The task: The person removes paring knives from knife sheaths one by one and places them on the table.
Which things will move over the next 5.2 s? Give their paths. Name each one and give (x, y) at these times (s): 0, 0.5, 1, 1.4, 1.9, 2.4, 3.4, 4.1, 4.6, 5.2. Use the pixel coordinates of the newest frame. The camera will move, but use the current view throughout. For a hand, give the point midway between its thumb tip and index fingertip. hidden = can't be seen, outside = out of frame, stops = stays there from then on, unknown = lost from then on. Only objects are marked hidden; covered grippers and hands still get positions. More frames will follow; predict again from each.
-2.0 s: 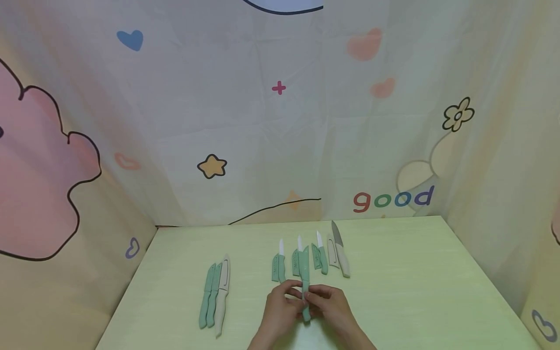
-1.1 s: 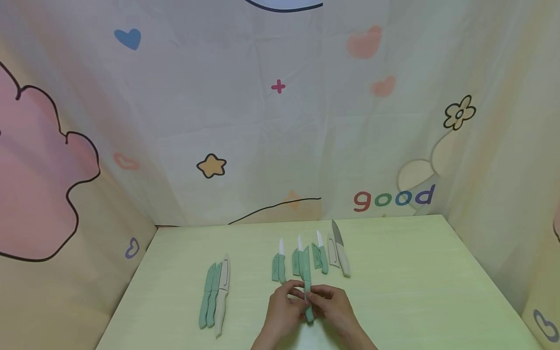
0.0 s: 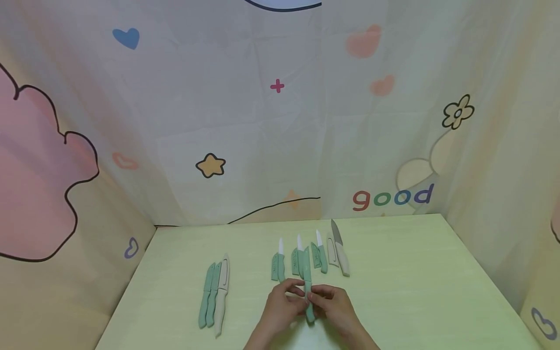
left hand: (307, 284) (304, 268) (305, 260) stops
right hand: (307, 284) (307, 285) (306, 287) (306, 288) (306, 287) (305, 288) (305, 289) (306, 291) (305, 293) (306, 298)

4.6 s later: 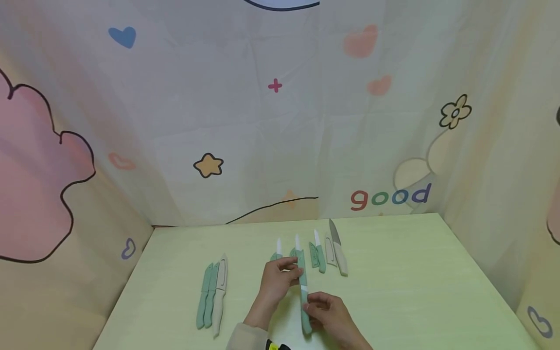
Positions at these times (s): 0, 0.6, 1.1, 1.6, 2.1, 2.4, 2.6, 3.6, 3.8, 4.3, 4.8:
green-handled paring knife with white blade: (304, 297) (305, 299) (305, 304) (305, 306) (304, 311) (304, 311) (304, 311) (306, 307) (306, 306) (307, 301) (308, 299)
green knife sheath: (302, 267) (302, 266) (301, 264) (299, 261) (297, 257) (295, 257) (293, 258) (296, 267) (297, 268) (298, 272) (299, 275)
left hand: (302, 259) (302, 258) (301, 256) (300, 254) (296, 250) (295, 250) (293, 251) (296, 259) (296, 260) (298, 263) (299, 266)
right hand: (304, 293) (304, 298) (304, 302) (305, 305) (304, 309) (304, 309) (304, 309) (306, 306) (306, 305) (306, 300) (306, 296)

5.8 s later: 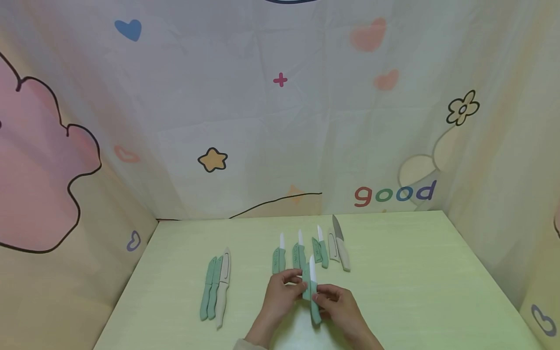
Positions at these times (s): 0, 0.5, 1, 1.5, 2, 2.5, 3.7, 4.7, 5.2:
green-handled paring knife with white blade: (313, 287) (313, 286) (313, 282) (312, 280) (309, 279) (303, 277) (280, 273) (263, 268) (261, 266)
green knife sheath: (306, 281) (306, 286) (307, 289) (306, 290) (302, 291) (296, 290) (275, 285) (258, 277) (256, 273)
left hand: (306, 270) (307, 275) (307, 277) (306, 279) (303, 281) (297, 278) (278, 276) (262, 270) (258, 269)
right hand: (312, 284) (312, 282) (311, 279) (310, 278) (307, 283) (301, 280) (283, 280) (270, 277) (267, 272)

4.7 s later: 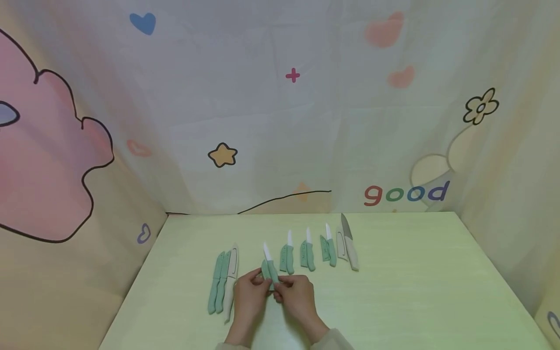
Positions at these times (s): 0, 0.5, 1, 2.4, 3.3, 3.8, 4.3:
left hand: (269, 267) (266, 265) (264, 264) (257, 267) (237, 283) stops
right hand: (277, 274) (275, 269) (272, 270) (269, 271) (243, 287) (239, 288) (237, 287)

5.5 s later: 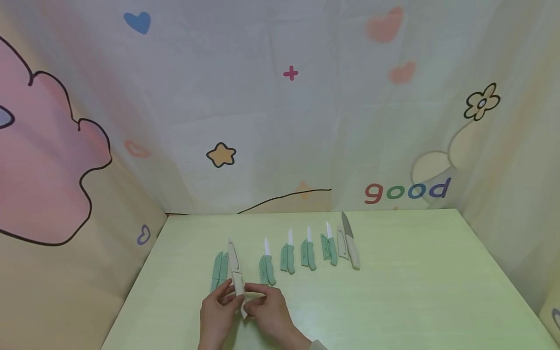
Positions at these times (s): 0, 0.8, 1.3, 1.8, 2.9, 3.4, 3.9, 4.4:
cream-handled paring knife with steel blade: (238, 278) (247, 278) (255, 278) (270, 280) (304, 290) (316, 295) (322, 298) (322, 307)
cream knife sheath: (234, 257) (241, 255) (251, 253) (266, 254) (303, 262) (316, 267) (321, 270) (321, 276)
left hand: (242, 279) (251, 279) (260, 278) (274, 279) (305, 290) (317, 296) (321, 292) (321, 267)
right hand: (248, 288) (256, 290) (264, 289) (274, 286) (304, 294) (314, 301) (319, 304) (321, 312)

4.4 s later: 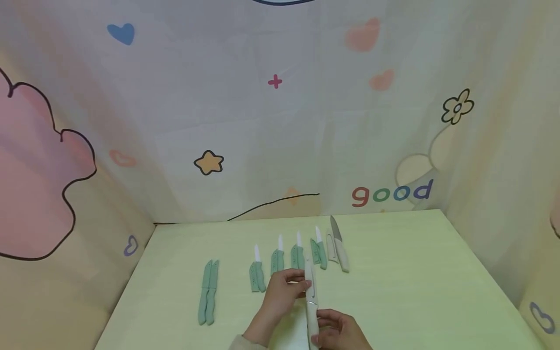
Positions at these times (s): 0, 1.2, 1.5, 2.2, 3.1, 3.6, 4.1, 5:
cream-handled paring knife with steel blade: (312, 310) (310, 318) (308, 321) (306, 327) (326, 314) (324, 311) (323, 306) (321, 302)
cream knife sheath: (311, 280) (304, 270) (301, 266) (295, 261) (300, 288) (307, 312) stops
left hand: (310, 270) (303, 262) (301, 259) (295, 253) (302, 279) (308, 302) (313, 309) (314, 310)
right hand: (311, 316) (309, 324) (308, 327) (309, 333) (324, 319) (323, 315) (321, 310) (320, 306)

